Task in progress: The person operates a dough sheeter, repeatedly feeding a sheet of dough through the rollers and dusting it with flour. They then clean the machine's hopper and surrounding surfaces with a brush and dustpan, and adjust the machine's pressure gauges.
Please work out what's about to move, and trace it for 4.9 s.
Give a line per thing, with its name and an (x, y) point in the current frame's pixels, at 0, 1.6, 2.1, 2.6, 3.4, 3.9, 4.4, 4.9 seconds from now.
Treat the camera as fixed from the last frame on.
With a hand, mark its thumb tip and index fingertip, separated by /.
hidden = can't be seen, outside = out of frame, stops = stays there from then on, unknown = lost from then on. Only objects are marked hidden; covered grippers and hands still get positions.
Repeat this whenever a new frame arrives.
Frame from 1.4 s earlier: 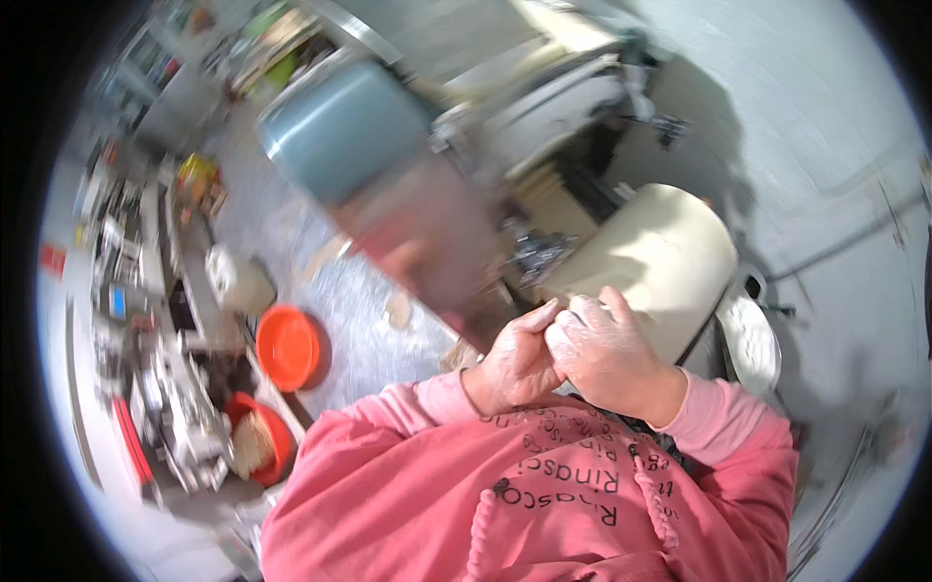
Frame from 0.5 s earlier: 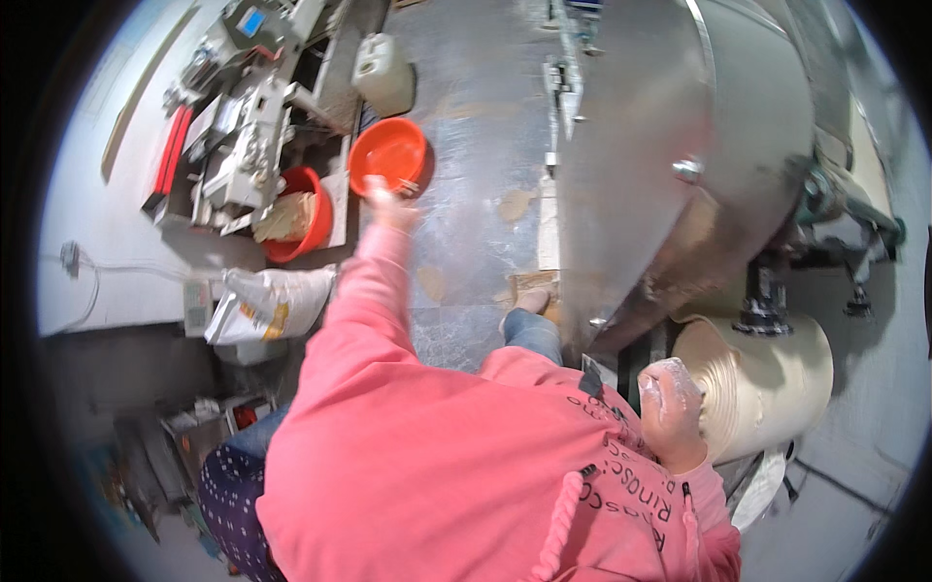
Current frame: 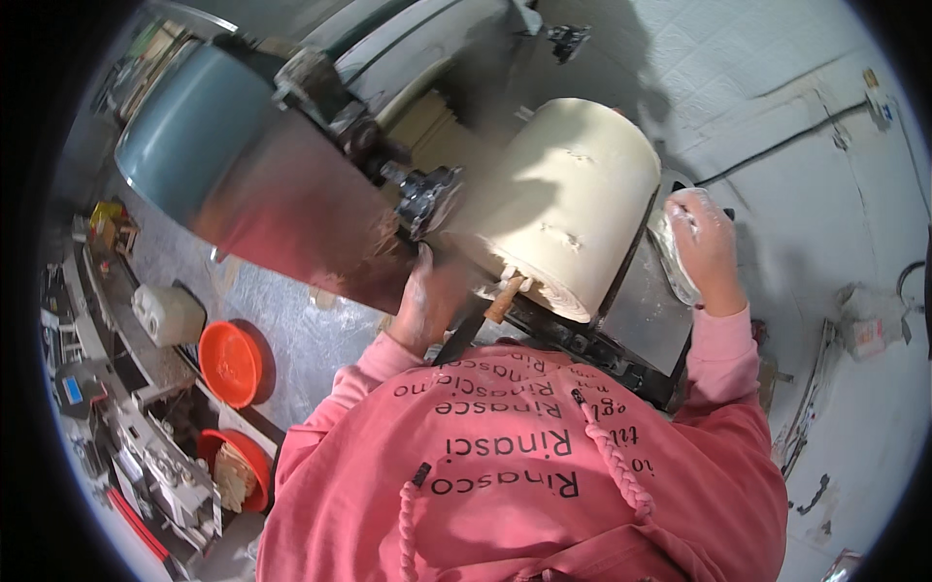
left hand: (423, 247)/(462, 263) (421, 212)/(453, 206) (449, 212)/(477, 207) (433, 201)/(449, 199) (425, 201)/(446, 194) (429, 197)/(439, 186) (448, 200)/(466, 195) (433, 197)/(454, 190)
right hand: (672, 218)/(675, 213) (867, 100)/(883, 106) (687, 132)/(686, 96) (521, 182)/(527, 155) (513, 225)/(503, 193) (662, 247)/(660, 231) (549, 227)/(552, 185) (499, 229)/(506, 202)

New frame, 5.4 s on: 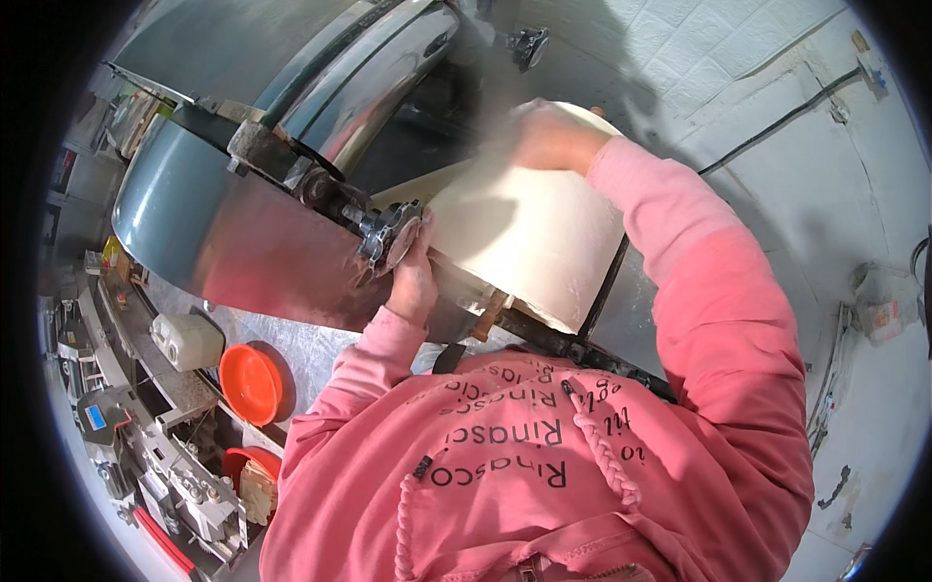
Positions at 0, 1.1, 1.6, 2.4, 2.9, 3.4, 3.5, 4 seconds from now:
large roll of dough sheet on a wooden spindle: (527, 218) (541, 211) (537, 211) (545, 206) (545, 209) (537, 219) (548, 222) (548, 222)
left hand: (418, 220)/(426, 214) (428, 225)/(445, 218) (426, 223)/(447, 219) (430, 218)/(433, 211) (428, 214)/(434, 208) (421, 240)/(427, 227) (419, 255)/(413, 233) (516, 293)/(531, 240)
right hand: (484, 166)/(507, 158) (641, 225)/(639, 204) (655, 236)/(652, 224) (469, 259)/(471, 230) (473, 240)/(472, 211) (479, 208)/(474, 186) (524, 201)/(517, 171) (698, 278)/(688, 291)

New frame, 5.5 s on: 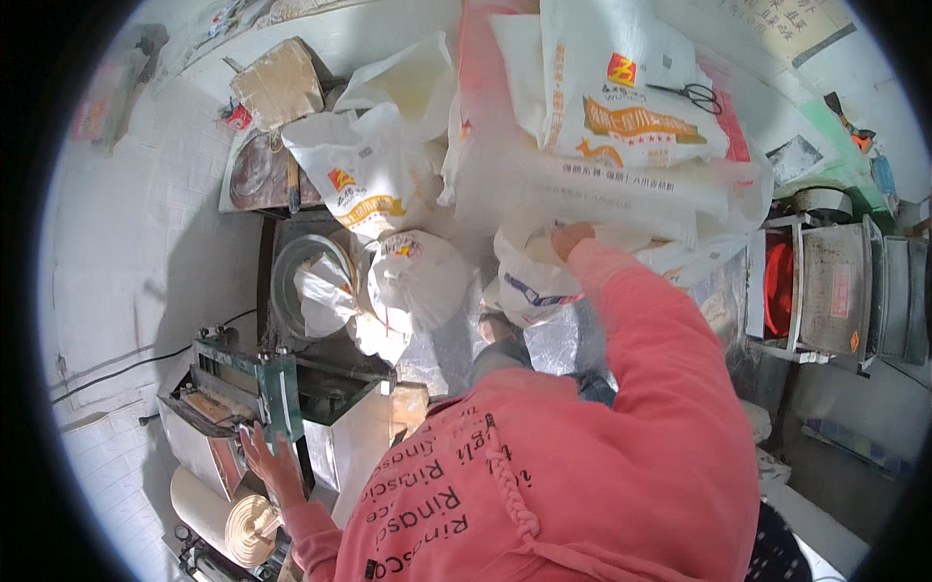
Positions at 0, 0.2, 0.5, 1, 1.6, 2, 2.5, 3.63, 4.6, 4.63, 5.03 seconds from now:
shallow metal flour bowl: hidden (555, 220) (560, 230) (617, 240) (622, 83) hidden hidden hidden hidden hidden hidden
left hand: (275, 438)/(253, 427) (290, 433)/(270, 421) (310, 407)/(291, 394) (342, 415)/(325, 405) (320, 452)/(304, 451) (266, 475)/(248, 480) (271, 480)/(252, 489) (554, 478)/(549, 478) (489, 520)/(487, 516) (487, 520)/(488, 514) (486, 555)/(501, 533)
right hand: (562, 232)/(562, 223) (567, 228)/(567, 217) (580, 227)/(580, 216) (659, 243)/(654, 229) (622, 66)/(626, 59) (234, 383)/(216, 381) (193, 437)/(177, 427) (210, 440)/(217, 442) (461, 404)/(460, 402) (466, 424)/(467, 422) (484, 529)/(479, 519)

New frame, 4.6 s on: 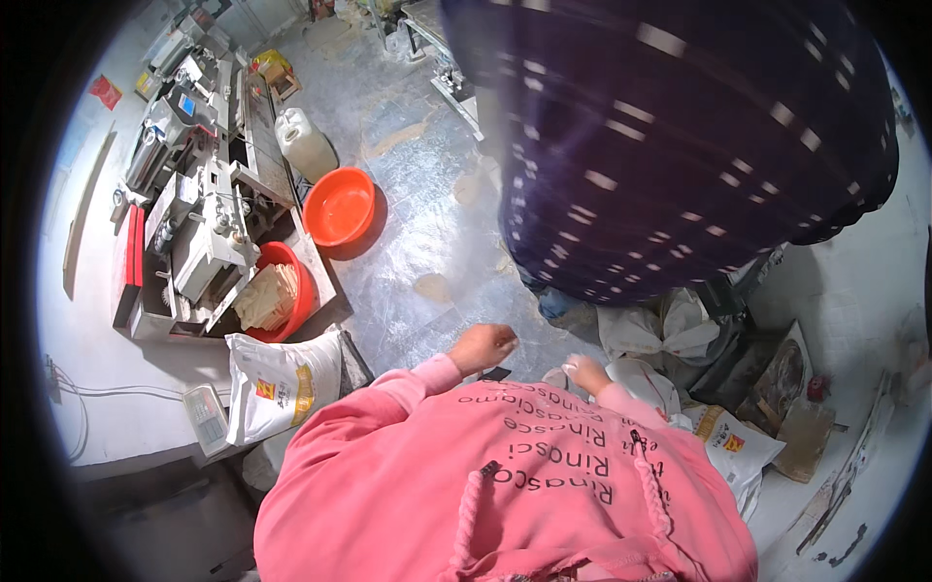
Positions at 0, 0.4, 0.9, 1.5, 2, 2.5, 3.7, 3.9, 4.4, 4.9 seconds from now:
wooden rolling pin: outside outside outside outside outside hidden (413, 37) (408, 37) (415, 39) (416, 38)
left hand: (516, 344)/(512, 340) (556, 392)/(538, 396) (506, 391)/(484, 394) (331, 134)/(335, 137) (321, 92)/(325, 95) (355, 43)/(358, 47) (416, 32)/(413, 35) stops
right hand: (565, 373)/(561, 368) (476, 288)/(489, 294) (423, 180)/(433, 178) outside outside outside (516, 41)/(526, 46) (513, 44)/(519, 54) (518, 65)/(531, 70) (491, 84)/(509, 80)

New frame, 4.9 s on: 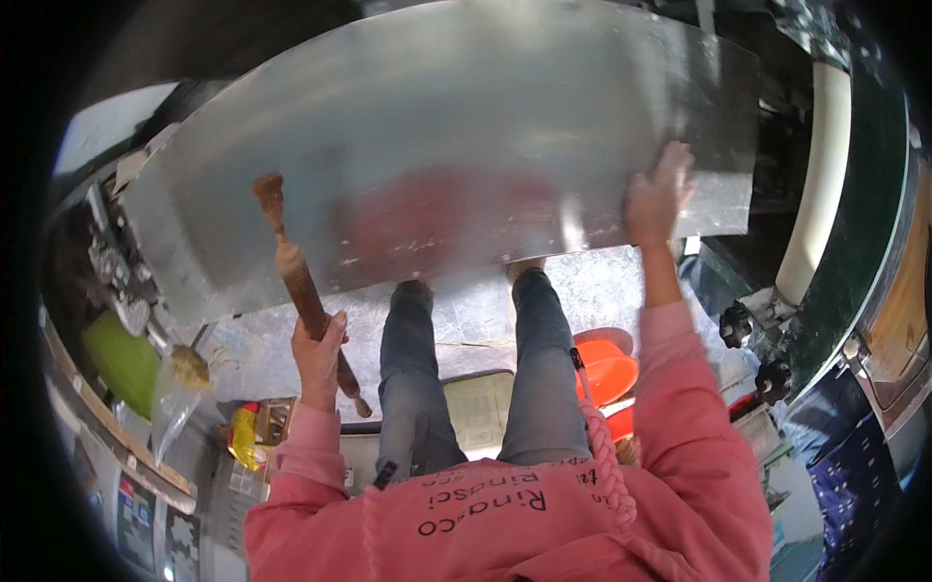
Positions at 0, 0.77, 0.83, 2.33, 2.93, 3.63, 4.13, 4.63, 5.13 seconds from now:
wooden rolling pin: (310, 306) (305, 389) (306, 392) (258, 445) hidden (682, 488) (736, 460) (806, 436) (862, 356)
left hand: (342, 316)/(330, 320) (334, 397)/(331, 400) (335, 402)/(333, 405) (292, 434)/(294, 435) unknown
right hand: (629, 176)/(668, 147) (296, 228)/(275, 184) (306, 240)/(284, 192) (334, 415)/(304, 387) outside outside (717, 458)/(721, 449) (799, 430)/(801, 425) (844, 369)/(843, 365)

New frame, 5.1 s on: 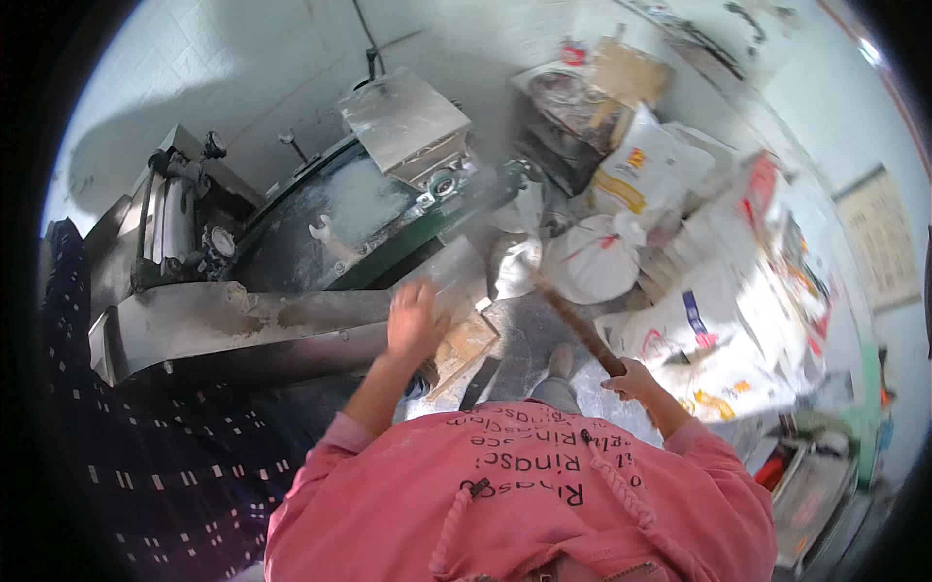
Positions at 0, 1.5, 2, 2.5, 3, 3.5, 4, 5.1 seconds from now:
long metal flour tray: (332, 221) (332, 221) (332, 221) (332, 221) (297, 212) (435, 146) (543, 133) (554, 63)
left hand: (442, 317)/(434, 289) (346, 162)/(318, 150) (415, 117)/(407, 100) (447, 148)/(441, 149) (449, 132)/(444, 131) (443, 109)/(436, 106) (439, 107)/(434, 102) (481, 158)/(479, 155)
right hand: (604, 382)/(612, 375) (474, 151)/(475, 140) (458, 178)/(458, 182) (459, 184)/(454, 180) (456, 177)/(449, 174) (508, 148)/(502, 149) (663, 80)/(665, 80) (752, 113)/(758, 123)

